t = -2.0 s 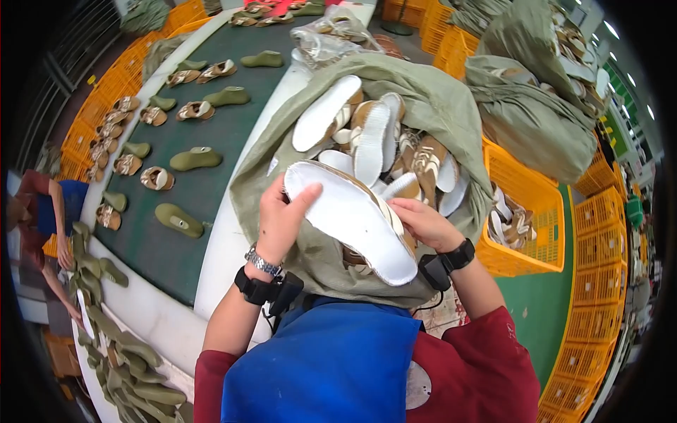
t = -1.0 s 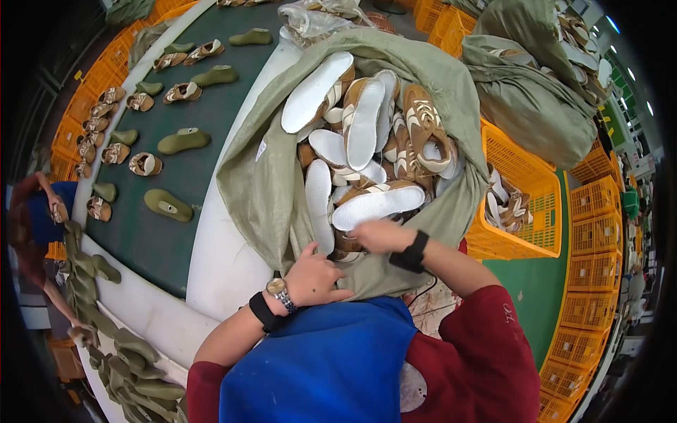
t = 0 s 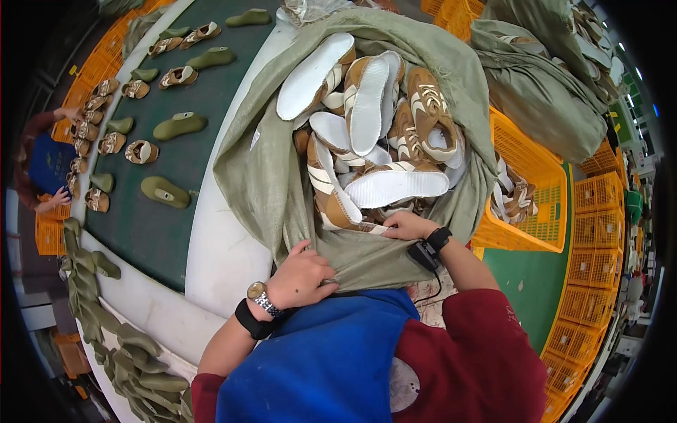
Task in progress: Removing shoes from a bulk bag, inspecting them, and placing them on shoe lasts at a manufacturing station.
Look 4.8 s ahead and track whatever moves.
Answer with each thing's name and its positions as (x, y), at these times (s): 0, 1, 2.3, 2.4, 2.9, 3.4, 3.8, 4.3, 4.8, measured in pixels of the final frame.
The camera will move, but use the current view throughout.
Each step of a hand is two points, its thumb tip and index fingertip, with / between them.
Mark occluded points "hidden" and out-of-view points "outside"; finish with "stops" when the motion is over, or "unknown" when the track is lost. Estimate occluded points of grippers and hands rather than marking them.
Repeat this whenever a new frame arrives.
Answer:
brown sneaker with white stripes: (358, 221) (368, 176) (174, 317) (188, 321) (174, 311) (164, 289) (143, 279) (148, 280) (125, 271)
left hand: (335, 288)/(328, 282) (305, 212)/(289, 167) (199, 317)/(180, 309) (204, 317)/(194, 311) (189, 314)/(184, 310) (166, 298)/(163, 294) (175, 295)/(160, 274) (190, 308)/(189, 304) (165, 288)/(143, 283)
right hand: (383, 237)/(386, 234) (398, 181)/(383, 178) (233, 348)/(223, 344) (231, 353)/(221, 343) (211, 300)/(191, 299) (209, 296)/(204, 302) (185, 269)/(170, 267) (189, 241)/(184, 236) (172, 279)/(157, 278)

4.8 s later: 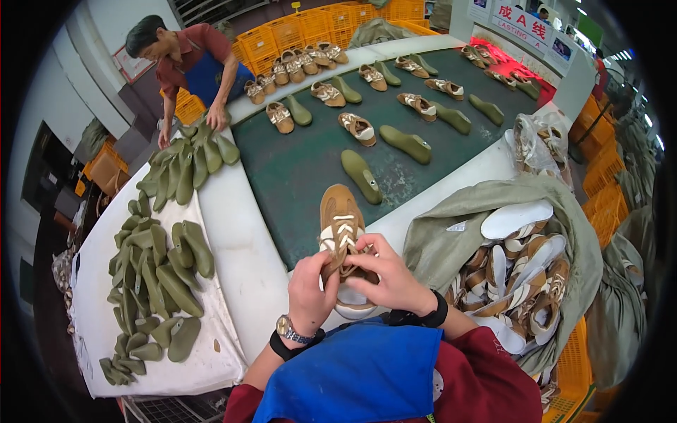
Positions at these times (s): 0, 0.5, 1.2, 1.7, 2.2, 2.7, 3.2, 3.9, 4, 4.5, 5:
brown sneaker with white stripes: (344, 241) (356, 241) (341, 249) (324, 233) (347, 229) (313, 162) (325, 148) stops
green shoe last: hidden hidden hidden (229, 231) (229, 231) (229, 231) (226, 228) (287, 201) (294, 202) (304, 197) (304, 197)
green shoe last: (199, 249) (199, 249) (199, 249) (199, 249) (199, 249) (199, 249) (197, 248) (230, 264) (254, 275) (281, 296) (265, 290)
left hand: (333, 273)/(326, 255) (327, 272)/(323, 258) (317, 277)/(325, 262) (303, 252)/(301, 235) (304, 277)/(293, 257) (273, 288)/(266, 278) (203, 276)/(196, 269) (244, 275)/(246, 259) (265, 289)/(273, 278) (271, 302)/(290, 300) (410, 306)/(410, 302)
right hand: (355, 276)/(346, 265) (341, 292)/(350, 289) (361, 271)/(363, 259) (348, 297)/(344, 277) (360, 253)/(359, 233) (326, 176)/(324, 167) (238, 242)/(235, 228) (297, 218)/(291, 209) (303, 225)/(295, 214) (438, 285)/(433, 274) (442, 324)/(441, 321)

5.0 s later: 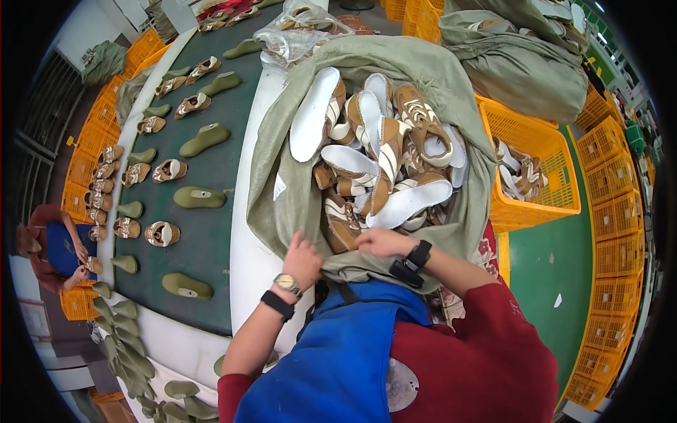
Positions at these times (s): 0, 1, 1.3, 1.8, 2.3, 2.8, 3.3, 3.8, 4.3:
brown sneaker with white stripes: (341, 222) (336, 219) (254, 247) (230, 255) (240, 259) (249, 269) (208, 312) (182, 290) (169, 275)
green shoe last: (224, 365) (224, 365) (224, 365) (224, 365) (224, 365) (224, 365) (224, 365) (249, 366) (236, 362)
left hand: (317, 268)/(314, 265) (323, 278)/(280, 216) (245, 267)/(245, 240) (239, 289)/(217, 278) (216, 298)/(203, 292) (248, 312)/(253, 306) (205, 339)/(181, 334) (260, 354)/(248, 355) (233, 366)/(225, 367)
right hand: (358, 250)/(356, 247) (361, 176)/(334, 178) (289, 238)/(270, 203) (259, 276)/(238, 270) (267, 290)/(255, 299) (261, 250)/(250, 229) (245, 344)/(227, 337) (188, 297)/(183, 298) (259, 365)/(242, 364)

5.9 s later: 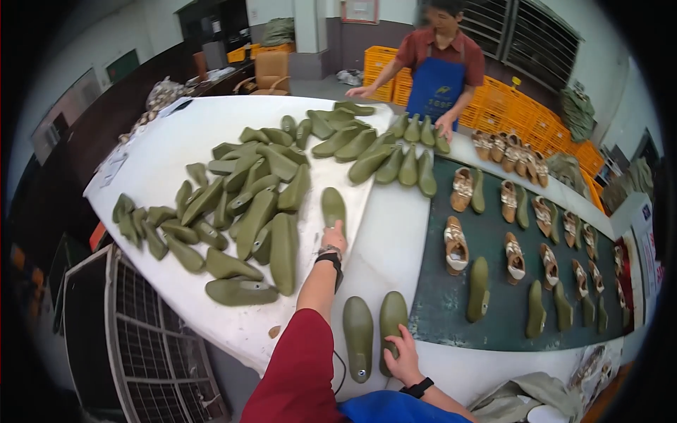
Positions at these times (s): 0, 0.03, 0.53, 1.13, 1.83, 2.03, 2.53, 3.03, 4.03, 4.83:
brown sneaker with white stripes: outside outside outside outside outside outside outside (519, 412) (535, 422) outside
green shoe last: (394, 331) (392, 330) (396, 328) (412, 341) stops
green shoe last: (333, 211) (331, 214) (320, 322) (351, 326) (351, 334) stops
left hand: (338, 238)/(337, 224) (338, 241)/(339, 228) (336, 357)/(335, 342) (346, 356)/(353, 329) outside outside/(451, 421) outside/(504, 407) (465, 398)/(484, 369) (488, 402)/(502, 391) (488, 407)/(512, 390)
right hand: (384, 351)/(387, 340) (386, 350)/(389, 339) (394, 342)/(395, 332) (408, 366)/(413, 350) outside outside outside (484, 406)/(509, 384) (491, 422)/(515, 404) outside/(507, 419)

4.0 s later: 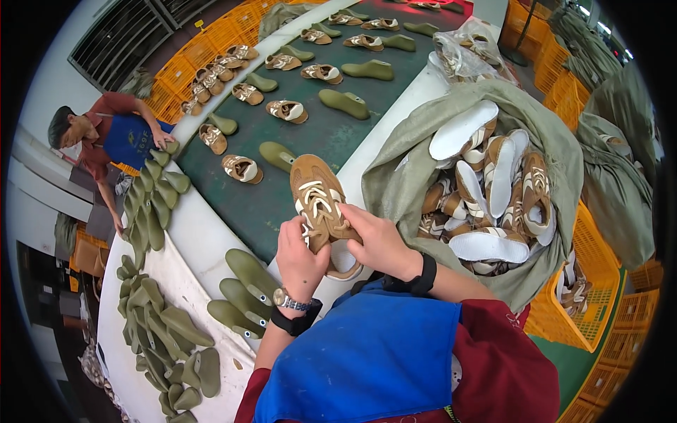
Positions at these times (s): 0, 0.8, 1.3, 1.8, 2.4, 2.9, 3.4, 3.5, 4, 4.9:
brown sneaker with white stripes: (323, 211) (323, 223) (326, 224) (325, 231) (318, 213) (325, 235) (306, 237) (322, 222) (304, 222) (221, 334)
green shoe last: (254, 277) (254, 277) (254, 277) (254, 277) (254, 277) (254, 277) (254, 277) (254, 277) (254, 277) (244, 265)
left hand: (318, 238)/(308, 221) (312, 245)/(290, 219) (303, 247)/(280, 223) (297, 242)/(285, 217) (318, 253)/(322, 243) (322, 241)/(319, 223) (295, 223)/(287, 209) (269, 219)/(254, 200) (243, 239)/(255, 238) (223, 348)/(226, 332)
right hand: (353, 239)/(343, 204) (348, 246)/(327, 233) (352, 248)/(333, 246) (349, 249)/(331, 250) (363, 206)/(363, 187) (346, 227)/(343, 213) (333, 251)/(335, 233) (348, 211)/(346, 210) (356, 186)/(346, 200) (255, 283)/(250, 277)

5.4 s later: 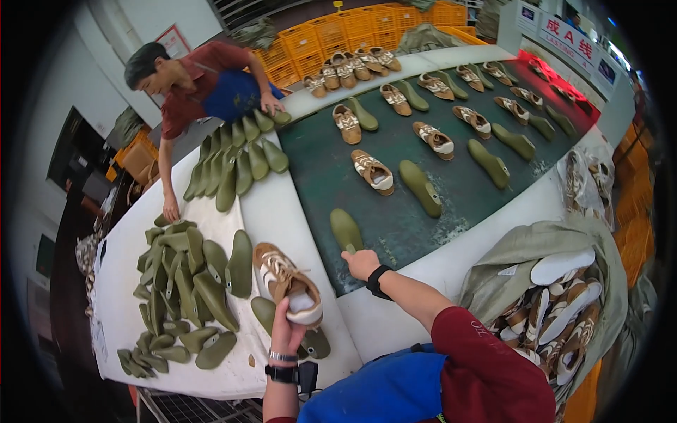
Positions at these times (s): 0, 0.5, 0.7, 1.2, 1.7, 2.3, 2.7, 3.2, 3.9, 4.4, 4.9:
brown sneaker with white stripes: (578, 347) (578, 347) (578, 347) (578, 347) (579, 348) (507, 337) (525, 312) (387, 326) (375, 343) (376, 334) hidden
brown sneaker with white stripes: (287, 282) (324, 212) (311, 212) (332, 214) stops
brown sneaker with white stripes: hidden hidden hidden (569, 373) (569, 373) (571, 363) (570, 373) (420, 321) (396, 338) stops
brown sneaker with white stripes: hidden hidden hidden hidden hidden (562, 350) (562, 350) (562, 350) (562, 350) (558, 361) (560, 328)
green shoe last: (347, 236) (361, 237) (352, 235) (371, 244) stops
left hand: (286, 297)/(299, 288) (315, 220)/(305, 212) (310, 215)/(296, 204) (415, 271)/(424, 250) (437, 353)/(460, 342) (484, 341)/(491, 321) (493, 340)/(491, 301) (384, 342)/(364, 319) (377, 345)/(368, 322) (383, 347)/(386, 325) unknown
right hand: (353, 263)/(348, 257) (354, 270)/(349, 266) (344, 263)/(340, 259) (396, 312)/(392, 295) (551, 364)/(560, 356) (559, 369)/(572, 366) (572, 394)/(580, 377) (445, 301)/(438, 290) (432, 342)/(432, 326) (522, 379)/(533, 371) (523, 339)/(529, 333)

